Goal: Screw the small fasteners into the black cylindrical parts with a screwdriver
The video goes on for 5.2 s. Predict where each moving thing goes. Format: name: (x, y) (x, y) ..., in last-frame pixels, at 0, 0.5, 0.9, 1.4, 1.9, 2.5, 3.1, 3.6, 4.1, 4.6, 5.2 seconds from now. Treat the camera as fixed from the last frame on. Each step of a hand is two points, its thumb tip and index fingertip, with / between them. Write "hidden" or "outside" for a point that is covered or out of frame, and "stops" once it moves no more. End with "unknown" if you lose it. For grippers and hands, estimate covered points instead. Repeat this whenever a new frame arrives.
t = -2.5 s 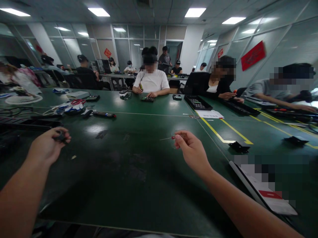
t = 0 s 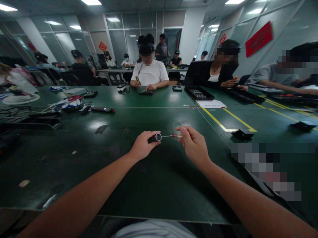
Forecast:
small red-handled screwdriver: (174, 136) (173, 135) (173, 137) (173, 138) (173, 138) (172, 137) (172, 135) (177, 134) (178, 133) (179, 131) (180, 131)
black cylinder with silver rim: (155, 138) (155, 139) (155, 139) (155, 139) (155, 139) (154, 137) (155, 140) (156, 138) (157, 139) (155, 137) (161, 148)
small black round insert: hidden hidden hidden hidden hidden hidden hidden hidden (163, 141) (166, 148) (167, 149)
left hand: (159, 142)/(161, 132) (159, 143)/(161, 134) (158, 143)/(161, 134) (159, 143)/(161, 135) (158, 143)/(161, 135) (157, 141)/(159, 133) (159, 144)/(161, 136) (160, 141)/(162, 134) (161, 143)/(163, 135) (161, 142)/(161, 132) (168, 151)/(167, 149)
right hand: (181, 128)/(175, 130) (178, 131)/(173, 132) (175, 132)/(171, 133) (176, 132)/(172, 132) (175, 133)/(172, 133) (172, 136)/(173, 133) (174, 134)/(173, 133) (183, 125)/(181, 130) (183, 126)/(180, 130) (186, 125)/(183, 129) (188, 125)/(184, 128)

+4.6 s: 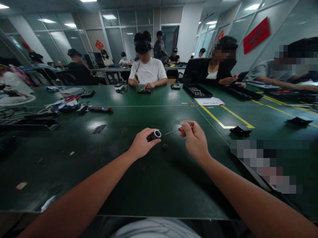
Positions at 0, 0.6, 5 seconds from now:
small red-handled screwdriver: (178, 130) (179, 129) (173, 134)
black cylinder with silver rim: (154, 136) (160, 147) hidden
left hand: (160, 140)/(160, 131) (166, 150)/(165, 147) unknown
right hand: (185, 122)/(182, 127) (186, 122)/(182, 126) (176, 127)/(174, 133)

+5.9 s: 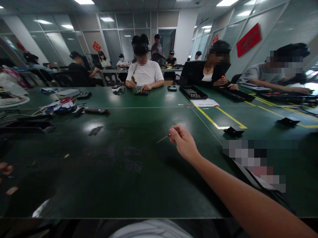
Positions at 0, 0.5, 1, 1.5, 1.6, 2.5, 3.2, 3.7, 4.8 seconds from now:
black cylinder with silver rim: hidden hidden hidden (142, 129) (151, 129) (154, 138) (154, 138) (153, 137) (151, 135)

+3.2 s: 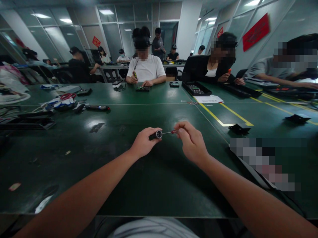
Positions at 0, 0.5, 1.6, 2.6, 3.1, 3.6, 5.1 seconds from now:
left hand: (160, 140)/(163, 131) (159, 139)/(162, 130) (156, 136)/(159, 128) (156, 136)/(159, 128) (155, 135)/(158, 127) (155, 135)/(157, 126) (160, 138)/(163, 129)
right hand: (179, 128)/(174, 130) (177, 129)/(174, 126) (173, 130)/(169, 126) (173, 130)/(171, 130) (174, 127)/(169, 131) (171, 131)/(169, 128) (180, 121)/(179, 127)

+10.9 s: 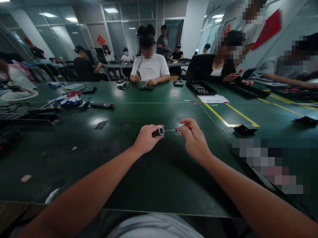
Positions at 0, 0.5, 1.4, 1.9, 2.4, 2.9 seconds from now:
small red-handled screwdriver: (176, 130) (176, 131) (175, 129) (182, 129) (200, 120) (199, 118)
black cylinder with silver rim: (158, 132) (158, 133) (158, 132) (160, 134) (160, 131) (180, 133)
small black round insert: hidden hidden hidden (173, 139) (173, 139) (185, 134)
left hand: (163, 136)/(165, 127) (162, 136)/(164, 127) (162, 136)/(163, 127) (163, 135)/(165, 128) (163, 133)/(165, 126) (183, 137)/(183, 135)
right hand: (183, 126)/(179, 123) (180, 126)/(178, 128) (181, 126)/(179, 123) (186, 119)/(185, 127) (207, 112)/(202, 117) (207, 112)/(202, 116)

